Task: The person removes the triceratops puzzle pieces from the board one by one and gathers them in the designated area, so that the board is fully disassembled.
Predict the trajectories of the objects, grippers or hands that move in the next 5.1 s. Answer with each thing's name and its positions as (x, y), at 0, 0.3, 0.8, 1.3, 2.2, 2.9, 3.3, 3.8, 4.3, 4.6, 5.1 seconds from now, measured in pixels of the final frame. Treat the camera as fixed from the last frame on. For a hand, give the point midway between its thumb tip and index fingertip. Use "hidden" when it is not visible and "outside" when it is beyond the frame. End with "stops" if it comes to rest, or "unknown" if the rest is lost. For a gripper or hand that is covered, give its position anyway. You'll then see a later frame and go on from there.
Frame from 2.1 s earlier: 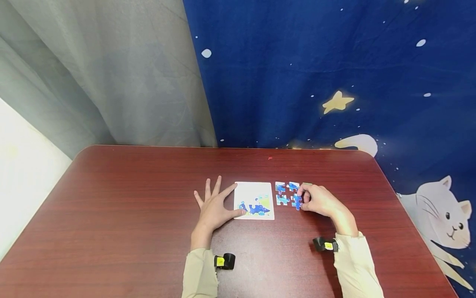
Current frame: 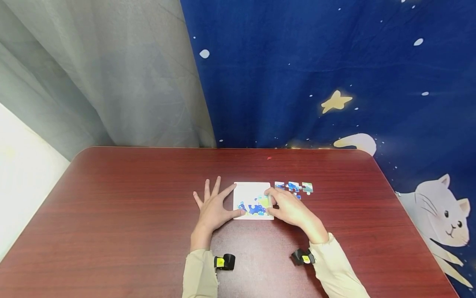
yellow-green puzzle edge piece: (264, 201) (264, 201) (264, 201) (272, 195) (302, 192) (309, 198) stops
right hand: (261, 203) (262, 203) (262, 201) (272, 196) (302, 194) (309, 200) (310, 201) (310, 202) (310, 201) (310, 202) (307, 198)

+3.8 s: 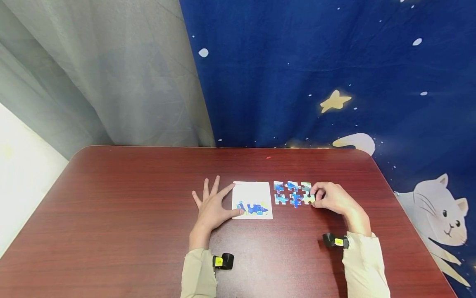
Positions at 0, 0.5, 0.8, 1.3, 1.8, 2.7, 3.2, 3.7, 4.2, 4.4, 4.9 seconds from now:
right hand: (309, 201) (309, 201) (309, 202) (306, 198) (249, 209) (240, 210) stops

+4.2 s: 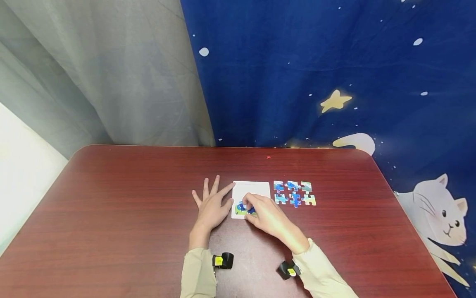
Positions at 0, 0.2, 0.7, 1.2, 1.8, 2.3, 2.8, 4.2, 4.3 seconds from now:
puzzle corner piece with blue patch and green edge: (241, 209) (240, 209) (240, 208) (241, 207) (276, 199) (282, 213) (282, 214) (280, 213) hidden
right hand: (240, 211) (240, 210) (239, 210) (240, 209) (273, 202) (282, 216) (282, 217) (265, 213) (260, 212)

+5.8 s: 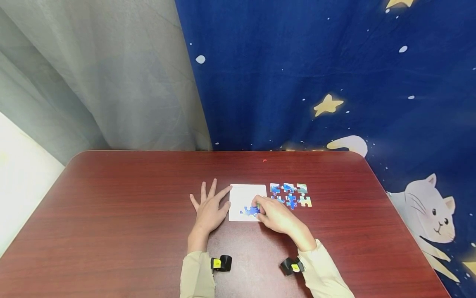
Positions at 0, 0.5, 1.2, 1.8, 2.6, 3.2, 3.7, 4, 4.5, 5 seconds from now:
dark blue puzzle edge piece: (250, 211) (250, 211) (250, 212) (248, 212) (268, 205) (295, 211) (295, 216) stops
right hand: (251, 212) (251, 211) (250, 212) (249, 212) (271, 205) (298, 211) (297, 216) stops

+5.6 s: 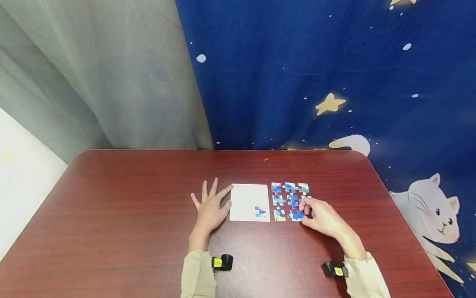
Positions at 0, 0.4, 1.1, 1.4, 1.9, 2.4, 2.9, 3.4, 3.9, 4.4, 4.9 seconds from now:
right hand: (298, 216) (298, 216) (301, 215) (295, 214) (267, 213) (258, 215) stops

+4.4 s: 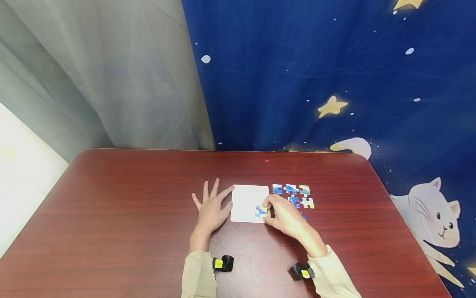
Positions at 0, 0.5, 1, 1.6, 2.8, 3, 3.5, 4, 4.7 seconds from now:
puzzle corner piece with blue tail: (261, 212) (260, 213) (262, 213) (294, 208) (315, 217) stops
right hand: (260, 214) (260, 214) (261, 215) (292, 210) (315, 219) stops

